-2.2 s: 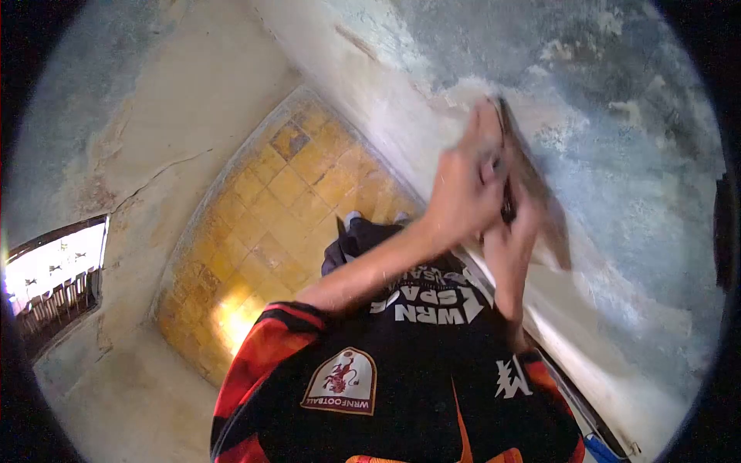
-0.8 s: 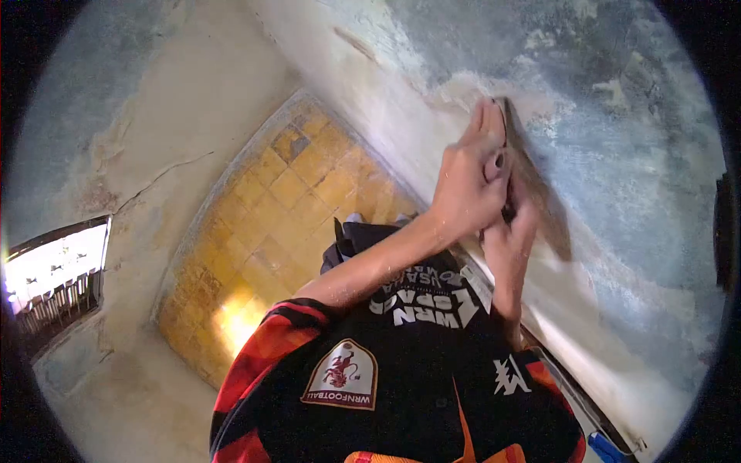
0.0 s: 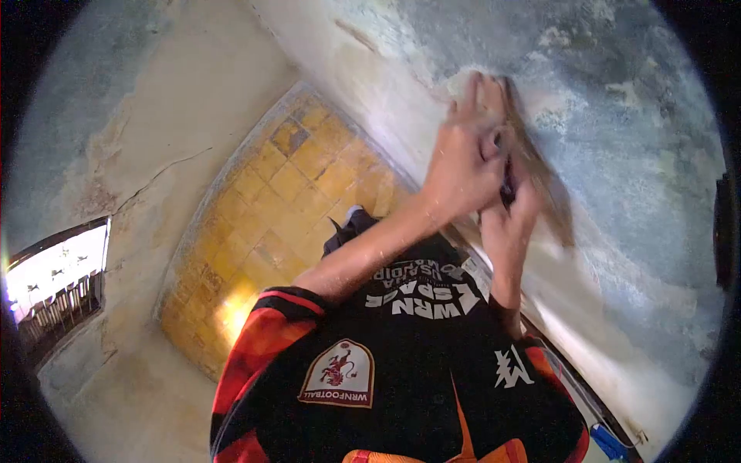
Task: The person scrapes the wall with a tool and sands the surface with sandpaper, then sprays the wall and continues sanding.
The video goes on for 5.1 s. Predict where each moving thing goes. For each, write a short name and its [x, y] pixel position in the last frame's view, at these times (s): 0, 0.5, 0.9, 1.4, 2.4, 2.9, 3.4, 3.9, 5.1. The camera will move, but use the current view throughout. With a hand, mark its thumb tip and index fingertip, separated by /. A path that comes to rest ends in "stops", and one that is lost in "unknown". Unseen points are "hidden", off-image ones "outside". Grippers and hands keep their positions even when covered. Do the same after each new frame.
metal scraper with dark handle: [508, 145] [514, 158] [499, 140] [500, 153] [505, 182] [527, 180] [529, 180] [526, 195] [525, 199]
small rolled sandpaper: [491, 142] [500, 159] [479, 131] [478, 134] [428, 176] [517, 204] [518, 197] stops
left hand: [505, 138]/[500, 101] [511, 155]/[506, 112] [498, 136]/[494, 114] [496, 136]/[494, 122] [456, 174]/[453, 142] [535, 194]/[524, 131] [532, 193]/[523, 136] [522, 195]/[517, 150] [527, 193]/[515, 186]
right hand: [484, 174]/[502, 140] [490, 183]/[508, 151] [478, 172]/[497, 137] [487, 187]/[499, 147] [493, 210]/[506, 173] [520, 210]/[515, 184] [515, 212]/[517, 178] [512, 207]/[511, 180] [507, 214]/[510, 185]

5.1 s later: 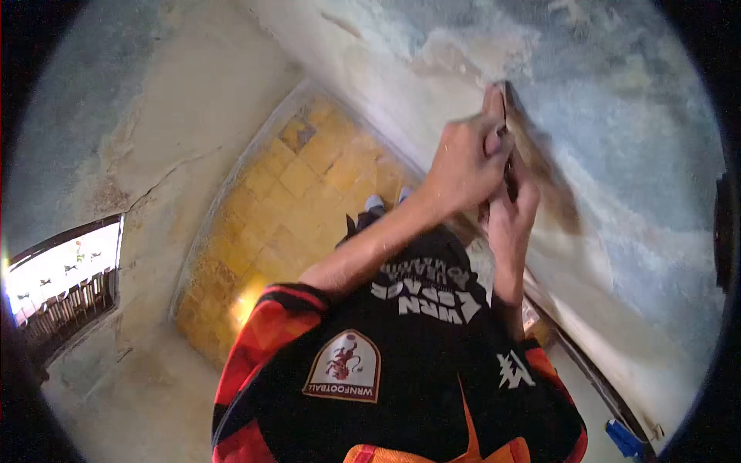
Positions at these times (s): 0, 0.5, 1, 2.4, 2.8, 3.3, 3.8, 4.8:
metal scraper with dark handle: [508, 148] [506, 141] [502, 135] [499, 128] [483, 113] [499, 126] [496, 123] [503, 130]
small rolled sandpaper: [496, 140] [495, 135] [489, 128] [486, 123] [465, 99] [485, 120] [482, 123] [490, 129]
left hand: [506, 139]/[495, 135] [509, 127]/[494, 127] [504, 122]/[490, 122] [492, 110]/[482, 115] [464, 111]/[460, 112] [491, 116]/[481, 120] [491, 108]/[480, 117] [491, 129]/[485, 132]
right hand: [490, 165]/[494, 139] [489, 162]/[494, 133] [485, 160]/[490, 132] [482, 152]/[489, 127] [468, 142]/[478, 115] [483, 152]/[491, 130] [475, 145]/[483, 120] [488, 153]/[495, 128]

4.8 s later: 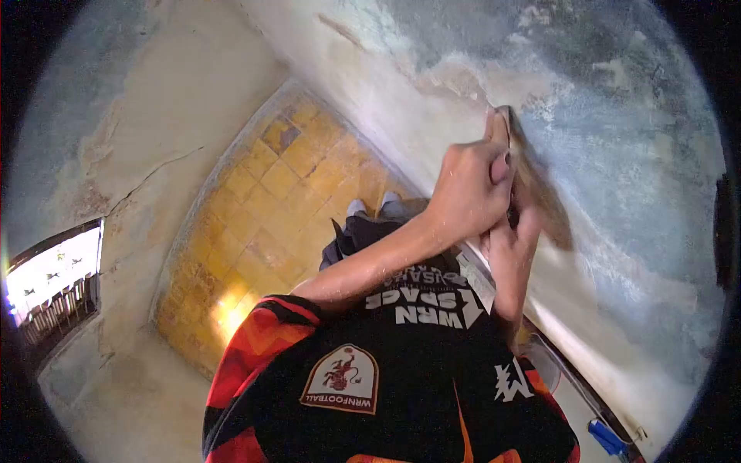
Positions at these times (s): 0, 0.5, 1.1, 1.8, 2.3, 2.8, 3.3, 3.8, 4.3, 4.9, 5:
metal scraper with dark handle: [512, 168] [500, 157] [505, 161] [504, 166] [508, 169] [507, 169] [510, 163] [500, 160] [485, 127] [509, 158] [508, 149]
small rolled sandpaper: [500, 168] [486, 148] [495, 166] [494, 164] [498, 167] [496, 164] [500, 163] [488, 147] [472, 120] [500, 162] [499, 156]
left hand: [501, 168]/[495, 171] [496, 149]/[478, 157] [498, 161]/[494, 148] [499, 162]/[491, 161] [507, 155]/[490, 158] [508, 159]/[495, 158] [512, 153]/[498, 153] [500, 149]/[483, 151] [476, 129]/[470, 119] [506, 152]/[494, 153] [509, 142]/[499, 142]
right hand: [494, 191]/[502, 162] [483, 180]/[490, 151] [484, 190]/[488, 167] [483, 189]/[488, 166] [487, 190]/[495, 165] [487, 191]/[494, 166] [487, 185]/[497, 160] [482, 183]/[492, 154] [466, 160]/[477, 136] [483, 181]/[493, 159] [485, 174]/[492, 154]

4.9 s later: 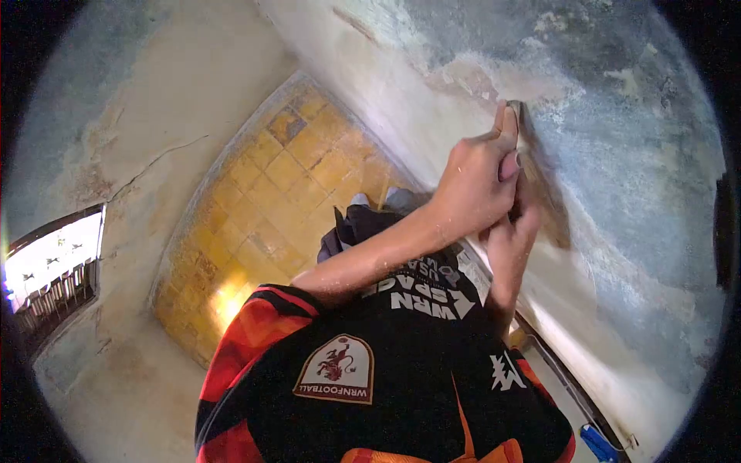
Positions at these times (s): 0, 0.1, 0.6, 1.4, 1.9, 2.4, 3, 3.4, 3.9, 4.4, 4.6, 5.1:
metal scraper with dark handle: [518, 162] [517, 153] [511, 151] [498, 150] [434, 225] [472, 165] [513, 185] [513, 177] [514, 172] [515, 178] [506, 163] [510, 158]
small rolled sandpaper: [509, 166] [508, 160] [500, 145] [486, 137] [357, 193] [421, 151] [509, 176] [506, 169] [506, 170] [509, 173] [498, 152] [502, 162]
left hand: [515, 157]/[503, 157] [519, 146]/[509, 146] [507, 148]/[497, 146] [496, 142]/[480, 137] [370, 196]/[368, 191] [448, 149]/[438, 117] [519, 168]/[508, 112] [506, 172]/[507, 128] [511, 163]/[510, 144] [512, 161]/[507, 122] [503, 146]/[497, 102] [510, 154]/[507, 123]
right hand: [490, 183]/[501, 162] [493, 177]/[501, 157] [488, 170]/[499, 149] [469, 169]/[484, 142] [445, 248]/[441, 219] [473, 194]/[477, 152] [507, 193]/[504, 164] [499, 194]/[499, 165] [495, 194]/[498, 167] [502, 191]/[505, 162] [488, 175]/[492, 146] [489, 183]/[500, 152]

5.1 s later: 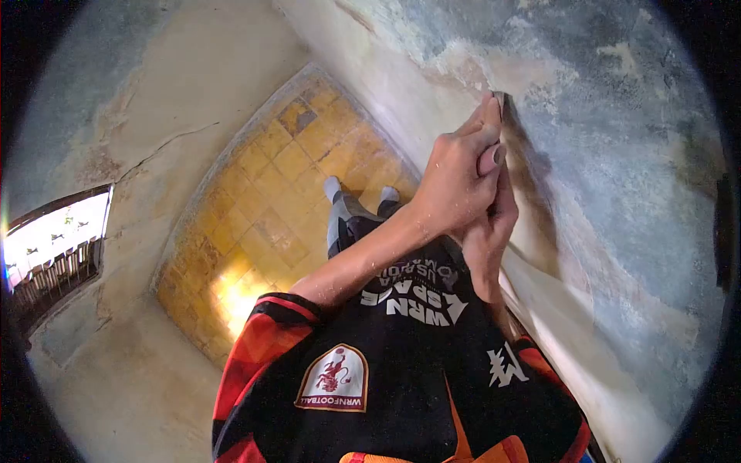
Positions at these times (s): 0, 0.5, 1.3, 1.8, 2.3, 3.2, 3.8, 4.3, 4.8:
metal scraper with dark handle: [500, 156] [497, 159] [495, 154] [502, 161] [502, 155] [406, 241] [359, 243] [376, 236] [356, 233]
small rolled sandpaper: [490, 160] [487, 156] [483, 148] [490, 154] [486, 151] [286, 218] [320, 194] [408, 185] [334, 173]
wider rolled sandpaper: hidden hidden hidden hidden hidden [417, 195] [417, 195] [416, 197] [347, 179]
left hand: [499, 151]/[498, 119] [498, 155]/[496, 121] [490, 146]/[482, 142] [497, 151]/[492, 148] [504, 142]/[494, 136] [289, 221]/[280, 219] [320, 196]/[317, 195] [412, 201]/[425, 195] [337, 176]/[333, 174]
right hand: [475, 182]/[491, 150] [476, 178]/[490, 147] [468, 177]/[490, 144] [480, 181]/[493, 148] [477, 179]/[492, 143] [401, 250]/[412, 239] [351, 252]/[360, 247] [370, 233]/[377, 232] [351, 232]/[359, 231]

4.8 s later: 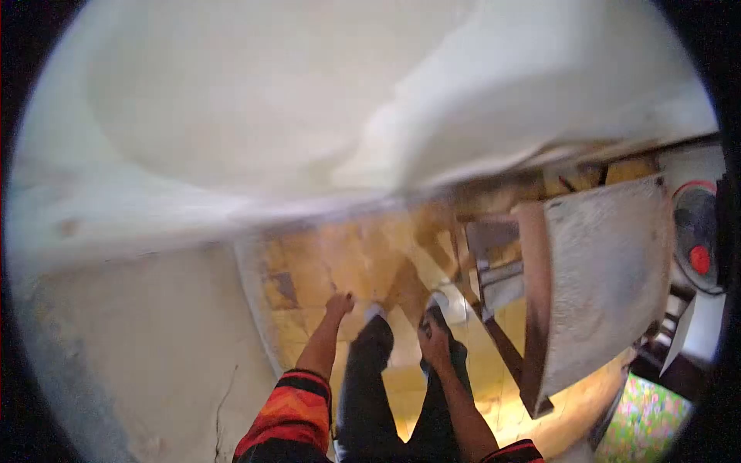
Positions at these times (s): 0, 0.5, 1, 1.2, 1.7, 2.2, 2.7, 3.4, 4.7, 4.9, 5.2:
metal scraper with dark handle: [426, 326] [470, 348] hidden hidden hidden hidden hidden hidden hidden hidden hidden
small rolled sandpaper: [347, 297] [263, 426] [133, 375] hidden hidden hidden hidden hidden hidden hidden hidden
wider rolled sandpaper: [348, 299] outside hidden hidden hidden hidden hidden hidden hidden hidden hidden
left hand: [352, 298]/[349, 299] [275, 421]/[277, 433] [123, 361]/[140, 350] unknown
right hand: [419, 332]/[428, 319] [459, 364]/[457, 348] unknown

